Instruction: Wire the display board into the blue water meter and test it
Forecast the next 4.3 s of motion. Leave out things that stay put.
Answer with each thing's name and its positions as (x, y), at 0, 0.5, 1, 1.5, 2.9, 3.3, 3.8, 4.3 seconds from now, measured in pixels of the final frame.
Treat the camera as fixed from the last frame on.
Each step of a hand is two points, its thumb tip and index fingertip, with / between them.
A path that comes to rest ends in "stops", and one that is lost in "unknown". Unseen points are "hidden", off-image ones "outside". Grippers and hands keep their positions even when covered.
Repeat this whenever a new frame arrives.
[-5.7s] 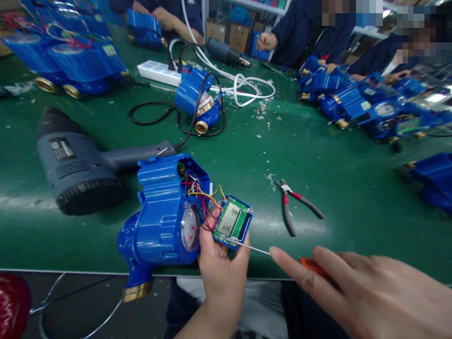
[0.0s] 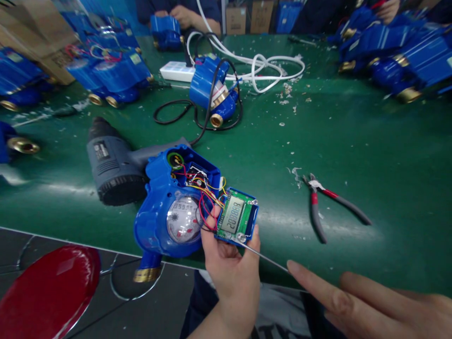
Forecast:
orange-handled screwdriver: hidden hidden (298, 284) (289, 274) (240, 258) (228, 248) (253, 121) (318, 191)
left hand: (253, 226)/(212, 208) (253, 224)/(214, 210) (252, 222)/(214, 208) (255, 225)/(217, 210) (255, 228)/(223, 212) (255, 228)/(232, 221) (255, 226)/(221, 210) (256, 226)/(220, 210)

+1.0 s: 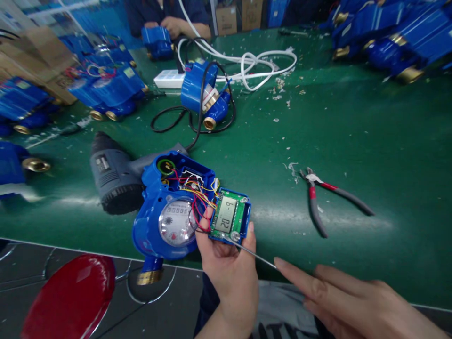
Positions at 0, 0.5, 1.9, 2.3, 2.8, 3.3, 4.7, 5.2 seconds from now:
orange-handled screwdriver: (297, 281) (287, 271) (235, 257) (223, 249) (237, 122) (305, 186) hidden hidden
left hand: (248, 221)/(210, 210) (251, 223)/(213, 212) (252, 227)/(220, 214) (252, 227)/(229, 221) (252, 225)/(219, 212) (253, 225)/(217, 212) (255, 230)/(220, 214) (255, 229)/(220, 212)
right hand: (333, 291)/(281, 264) (314, 286)/(271, 258) (218, 243)/(230, 237) (215, 238)/(225, 234) (233, 135)/(248, 137) (317, 199)/(294, 189) unknown

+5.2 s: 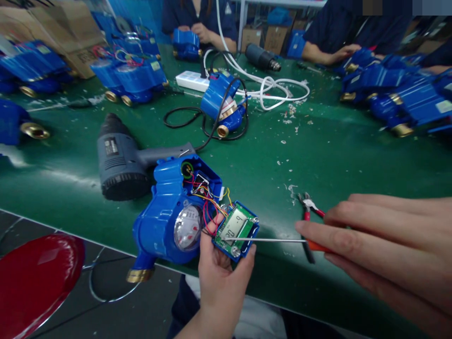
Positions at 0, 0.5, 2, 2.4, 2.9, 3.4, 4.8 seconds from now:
green LCD display board in blue holder: (235, 232) (235, 231) (239, 245) (242, 232) (247, 214) (244, 237) (227, 151)
blue water meter with open wiring compartment: (174, 213) (174, 213) (176, 218) (178, 218) (178, 218) hidden (191, 197)
orange-handled screwdriver: hidden (286, 220) (296, 224) (304, 224) (277, 212) (281, 230) (255, 187)
left hand: (251, 242)/(220, 219) (252, 243)/(218, 218) (254, 263)/(222, 226) (259, 249)/(225, 219) (271, 271)/(239, 213) unknown

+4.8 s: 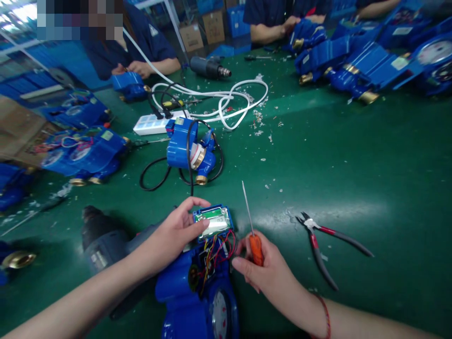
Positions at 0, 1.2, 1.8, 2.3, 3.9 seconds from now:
green LCD display board in blue holder: (213, 221) (247, 247) (254, 242) (259, 240) (252, 243)
blue water meter with open wiring compartment: (199, 295) (335, 318) (321, 302) stops
orange-handled screwdriver: (255, 242) (287, 204) (288, 207) (358, 230) (353, 259)
left hand: (216, 220)/(211, 208) (250, 250)/(231, 233) (285, 266)/(226, 216) (286, 244)/(248, 218) (265, 240)/(239, 222)
right hand: (231, 263)/(243, 258) (276, 229)/(285, 222) (265, 241)/(282, 224) (372, 252)/(338, 223) (437, 298)/(355, 280)

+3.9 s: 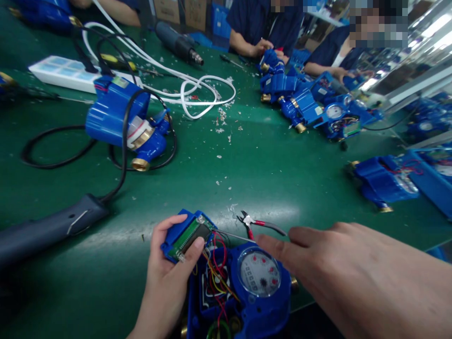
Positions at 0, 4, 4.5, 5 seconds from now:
orange-handled screwdriver: (272, 246) hidden hidden (259, 254)
left hand: (203, 236)/(179, 218) (196, 240)/(182, 232) (194, 240)/(180, 233) (194, 242)/(179, 234)

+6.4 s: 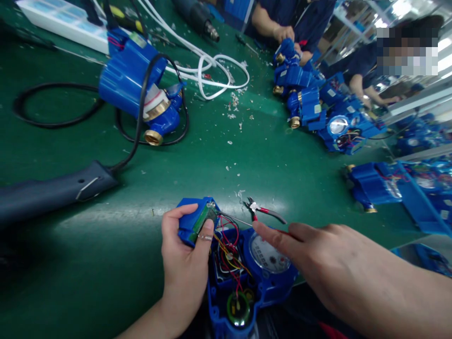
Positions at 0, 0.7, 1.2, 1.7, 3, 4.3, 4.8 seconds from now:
green LCD display board in blue holder: (197, 221) (198, 221) (198, 221) (196, 222) (196, 222) (213, 216) (205, 218)
orange-handled screwdriver: (277, 234) (279, 238) (278, 240) (274, 237) (276, 229) (282, 222) (285, 237)
left hand: (210, 219)/(194, 210) (209, 217)/(193, 202) (210, 218)/(193, 205) (211, 219)/(195, 206) (212, 219)/(197, 210) (198, 215)/(217, 221) (187, 205)/(215, 196)
right hand: (306, 250)/(255, 228) (316, 267)/(259, 230) (322, 272)/(259, 233) (297, 247)/(263, 243) (299, 245)/(256, 224) (289, 228)/(263, 215) (307, 248)/(267, 228)

